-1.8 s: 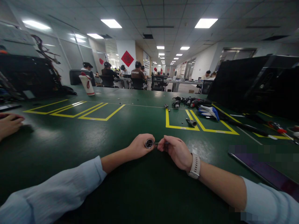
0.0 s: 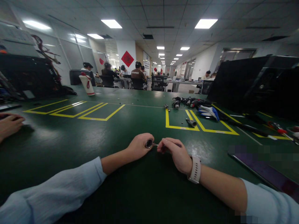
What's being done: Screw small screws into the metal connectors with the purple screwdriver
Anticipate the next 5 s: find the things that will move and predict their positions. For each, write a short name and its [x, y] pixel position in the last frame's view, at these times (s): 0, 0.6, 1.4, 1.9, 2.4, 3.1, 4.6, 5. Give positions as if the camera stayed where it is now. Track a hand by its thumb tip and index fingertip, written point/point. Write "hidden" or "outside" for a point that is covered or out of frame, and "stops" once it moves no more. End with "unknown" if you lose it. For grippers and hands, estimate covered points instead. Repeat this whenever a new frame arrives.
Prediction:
purple screwdriver: [157, 146] [158, 143] [162, 145] [162, 144] [162, 144] [164, 144] [163, 144] [158, 145]

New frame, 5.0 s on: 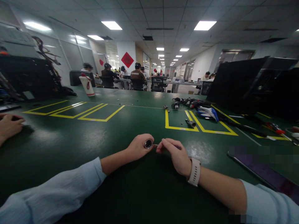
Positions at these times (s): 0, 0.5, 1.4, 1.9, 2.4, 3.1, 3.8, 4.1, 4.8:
purple screwdriver: [158, 146] [162, 144] [169, 138] [172, 130] [193, 120] [180, 119] [160, 140] [162, 139] [169, 135]
round metal connector: [148, 144] [148, 143] [151, 140] [156, 138] [180, 128] stops
round metal connector: [192, 124] [192, 124] [192, 124] [192, 124] [189, 122] [175, 118] [152, 143] [153, 143] [151, 139]
left hand: [154, 146]/[151, 147] [155, 146]/[152, 146] [152, 138]/[153, 141] [158, 143]/[160, 137] [180, 133]/[182, 128] [169, 137]/[171, 129] [150, 149]/[156, 144] [150, 148]/[157, 143] [150, 144]/[153, 138]
right hand: [163, 139]/[158, 148] [166, 136]/[160, 145] [171, 131]/[170, 137] [166, 128]/[164, 129] [191, 123]/[189, 120] [172, 118]/[175, 117] [153, 146]/[155, 141] [156, 144]/[155, 139] [163, 131]/[160, 133]

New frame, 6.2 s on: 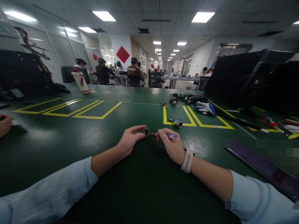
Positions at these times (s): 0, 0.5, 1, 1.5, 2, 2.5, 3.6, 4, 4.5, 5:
purple screwdriver: [167, 136] [162, 140] [160, 143] [173, 131] [170, 132] [166, 137] [165, 138] [164, 138] [166, 138] [167, 140]
round metal connector: [146, 132] [145, 133] [145, 134] [144, 133] [145, 134] [146, 133] [142, 132] [144, 134] [146, 141] [146, 141]
small dark screw: hidden hidden hidden [148, 142] [148, 142] [148, 142] [148, 142] [148, 143] [151, 152] [148, 139]
left hand: [146, 135]/[146, 127] [147, 135]/[146, 128] [147, 135]/[146, 129] [145, 134]/[145, 128] [145, 135]/[146, 128] [147, 134]/[147, 127] [144, 132]/[143, 127] [145, 134]/[145, 128] [147, 142]/[148, 134] [147, 141]/[147, 135]
right hand: [159, 131]/[156, 138] [154, 138]/[151, 141] [152, 141]/[148, 145] [163, 127]/[165, 141] [160, 129]/[162, 141] [158, 134]/[155, 139] [156, 135]/[154, 143] [155, 134]/[155, 143] [162, 130]/[164, 140] [158, 137]/[157, 147]

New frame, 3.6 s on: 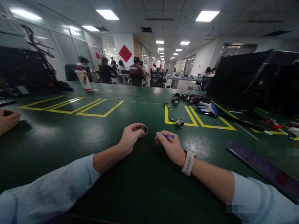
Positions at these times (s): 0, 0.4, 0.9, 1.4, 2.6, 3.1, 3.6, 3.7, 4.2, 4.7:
purple screwdriver: [167, 137] [165, 137] [167, 137] [169, 139] [167, 148] [167, 148] [166, 149] [166, 150] [163, 159] [165, 156]
round metal connector: [144, 130] [146, 132] [148, 140] stops
small dark screw: [150, 141] [150, 141] [153, 151] [150, 137] hidden hidden hidden hidden hidden hidden
left hand: [146, 131]/[145, 126] [147, 132]/[147, 127] [149, 140]/[150, 133] [149, 140]/[149, 134] [148, 140]/[146, 138] stops
right hand: [158, 133]/[156, 142] [157, 133]/[156, 142] [164, 129]/[166, 139] [161, 135]/[159, 145] [156, 145]/[154, 152] [156, 144]/[155, 152] [155, 146]/[153, 152] [155, 147]/[153, 152] [153, 154]/[153, 159] [154, 153]/[154, 157]

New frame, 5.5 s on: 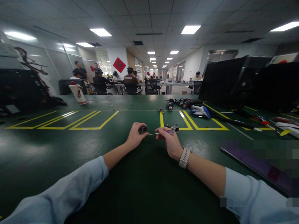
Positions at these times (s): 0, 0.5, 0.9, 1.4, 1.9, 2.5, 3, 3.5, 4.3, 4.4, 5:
purple screwdriver: [164, 133] [164, 132] [161, 138] [158, 136] [157, 137] [161, 137] [158, 136] [162, 139] [158, 135] [158, 136] [161, 137]
round metal connector: [144, 129] [146, 129] [146, 132] [147, 134] [146, 134] [146, 133] [145, 133] [147, 134] [147, 135] stops
left hand: [148, 134]/[146, 127] [153, 132]/[149, 129] [152, 135]/[149, 134] [152, 136]/[150, 136] [152, 136]/[150, 136] [152, 136]/[149, 135] [153, 135]/[149, 135] [152, 137]/[150, 136] [153, 138]/[150, 137] stops
right hand: [158, 130]/[156, 132] [157, 129]/[156, 132] [154, 136]/[152, 138] [156, 133]/[154, 136] [155, 135]/[153, 138] [155, 135]/[153, 138] [157, 133]/[154, 136] [155, 137]/[152, 140] [159, 131]/[156, 136] [157, 132]/[155, 137] [156, 134]/[155, 141]

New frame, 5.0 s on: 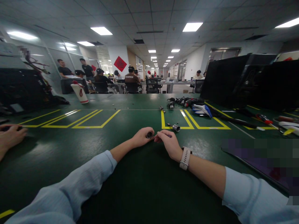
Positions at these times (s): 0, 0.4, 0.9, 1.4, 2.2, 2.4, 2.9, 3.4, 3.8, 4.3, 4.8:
right hand: [157, 132]/[156, 140] [158, 131]/[156, 137] [161, 130]/[159, 135] [159, 131]/[158, 136] [157, 133]/[155, 140] [158, 132]/[157, 138] [160, 130]/[158, 135] stops

